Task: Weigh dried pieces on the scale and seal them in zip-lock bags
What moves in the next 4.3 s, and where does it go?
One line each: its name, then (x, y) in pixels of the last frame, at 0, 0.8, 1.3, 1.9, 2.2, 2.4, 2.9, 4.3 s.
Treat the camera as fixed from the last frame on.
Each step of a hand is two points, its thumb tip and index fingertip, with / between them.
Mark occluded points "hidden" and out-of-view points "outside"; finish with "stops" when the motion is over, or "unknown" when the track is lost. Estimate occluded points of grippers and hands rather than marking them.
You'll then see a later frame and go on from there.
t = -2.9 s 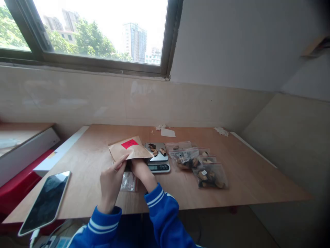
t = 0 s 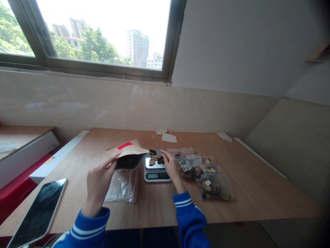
left hand: (116, 160)/(116, 154) (113, 158)/(115, 152) (112, 169)/(114, 160) (115, 170)/(117, 162) (115, 170)/(117, 162) (115, 169)/(117, 160) (113, 168)/(115, 160) (117, 168)/(118, 160)
right hand: (163, 154)/(159, 150) (156, 153)/(148, 151) unknown

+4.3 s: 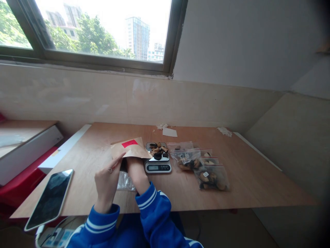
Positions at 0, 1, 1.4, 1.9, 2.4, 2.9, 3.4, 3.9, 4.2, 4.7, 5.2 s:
brown paper pouch with red label: (130, 149) (125, 139) (121, 136) stops
dark dried piece: hidden hidden hidden hidden hidden hidden hidden hidden (166, 153) (168, 157) (175, 175)
left hand: (120, 160)/(121, 153) (114, 125)/(113, 124) (108, 133)/(99, 127) (134, 167)/(131, 167) (137, 173)/(134, 178) stops
right hand: (126, 155)/(123, 149) (156, 159)/(154, 160) (167, 167)/(161, 163) (173, 171)/(166, 171) (173, 171)/(167, 171) (173, 171)/(167, 172) (173, 171)/(167, 171) (171, 155)/(167, 152) (166, 154)/(166, 148) (168, 157)/(169, 153) (174, 154)/(169, 150)

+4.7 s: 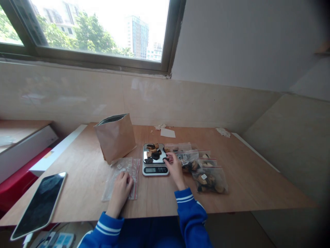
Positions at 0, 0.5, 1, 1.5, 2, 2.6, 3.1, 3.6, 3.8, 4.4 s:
clear zip-lock bag: (122, 178) (122, 178) (122, 178) (122, 178) (122, 178) (122, 178) (136, 171) (132, 164) (134, 163) (135, 164)
dark dried piece: (166, 159) (173, 178) stops
filled zip-lock bag: (210, 180) (210, 180) (210, 180) (210, 180) (216, 184) stops
filled zip-lock bag: (207, 163) (207, 163) (207, 163) (207, 163) (213, 167) stops
left hand: (131, 177)/(131, 181) (131, 177)/(131, 182) (131, 177)/(131, 181) (131, 177)/(131, 182) (132, 177)/(131, 182) (131, 177)/(131, 182) (139, 184)/(140, 189) (129, 154)/(129, 161) (130, 152)/(130, 158) (132, 153)/(134, 158)
right hand: (166, 159)/(167, 154) (172, 156)/(166, 152) (167, 153)/(164, 151) (166, 157)/(161, 155) (180, 161)/(175, 160) (175, 168)/(170, 165) (145, 176)/(143, 183) (165, 159)/(162, 155) (161, 161)/(159, 154) (166, 151)/(165, 151)

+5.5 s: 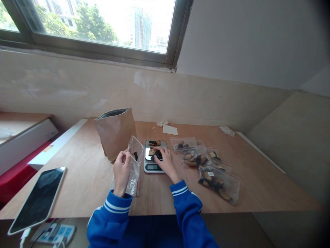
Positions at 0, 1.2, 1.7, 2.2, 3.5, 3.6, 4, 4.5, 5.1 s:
clear zip-lock bag: (134, 160) (138, 162) (136, 160) (134, 159) (139, 162) (138, 163) (140, 162) (151, 176) (153, 178)
bunch of dried pieces: (155, 152) (141, 156) (152, 148) (153, 146) (139, 160) (140, 161) (145, 170) (151, 181) (153, 182)
left hand: (130, 152)/(130, 158) (137, 156)/(138, 158) (130, 157)/(130, 164) (127, 157)/(128, 164) (131, 161)/(133, 167) (127, 161)/(130, 167) (129, 169)/(139, 167) (136, 165)/(137, 167) (137, 166)/(138, 165)
right hand: (156, 156)/(155, 148) (138, 152)/(137, 154) (151, 141)/(148, 139) (152, 147)/(152, 146) (148, 143)/(144, 141) (152, 149)/(149, 147) (143, 167)/(140, 157) (164, 167)/(159, 168) (170, 167)/(166, 167)

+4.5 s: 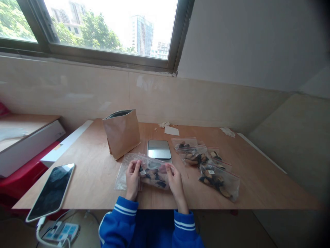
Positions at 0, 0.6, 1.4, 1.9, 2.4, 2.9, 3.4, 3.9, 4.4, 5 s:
bunch of dried pieces: (154, 177) (155, 178) (156, 181) (156, 181) (156, 180) (157, 180) (152, 179) (152, 180) (154, 181) (151, 183)
left hand: (140, 162)/(140, 164) (141, 163)/(141, 163) (142, 163)/(142, 164) (146, 165)/(146, 165) (146, 166)/(146, 165) (148, 167)/(148, 166) (147, 168)/(147, 167) (150, 171)/(151, 171) stops
right hand: (166, 164)/(161, 165) (172, 164)/(168, 165) (175, 167)/(170, 169) (170, 168)/(167, 166) (170, 168)/(168, 167) (167, 168)/(166, 168) (159, 166)/(157, 160) (159, 168)/(151, 170) (160, 167)/(156, 171) (156, 170)/(154, 173)

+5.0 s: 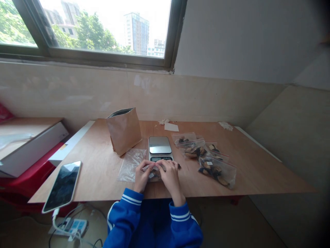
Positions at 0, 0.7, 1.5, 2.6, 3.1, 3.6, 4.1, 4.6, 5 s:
clear zip-lock bag: (154, 172) (154, 174) (155, 174) (153, 172) (157, 171) (160, 174) (162, 175) (160, 172) (160, 173)
bunch of dried pieces: (154, 176) (154, 177) (154, 176) (153, 174) (156, 173) (160, 176) (161, 178) (158, 176) (158, 177)
left hand: (154, 164)/(154, 165) (154, 163)/(154, 165) (154, 165)/(154, 167) (144, 159)/(146, 161) (146, 160)/(148, 161) (147, 160)/(149, 163) (149, 161)/(149, 165) (144, 160)/(144, 166) (145, 160)/(145, 166)
right hand: (158, 164)/(156, 166) (157, 164)/(157, 167) (160, 164)/(156, 168) (160, 163)/(156, 165) (167, 166)/(163, 167) (171, 167)/(166, 168) (177, 165)/(175, 169) (181, 164)/(177, 164) (176, 165)/(174, 168)

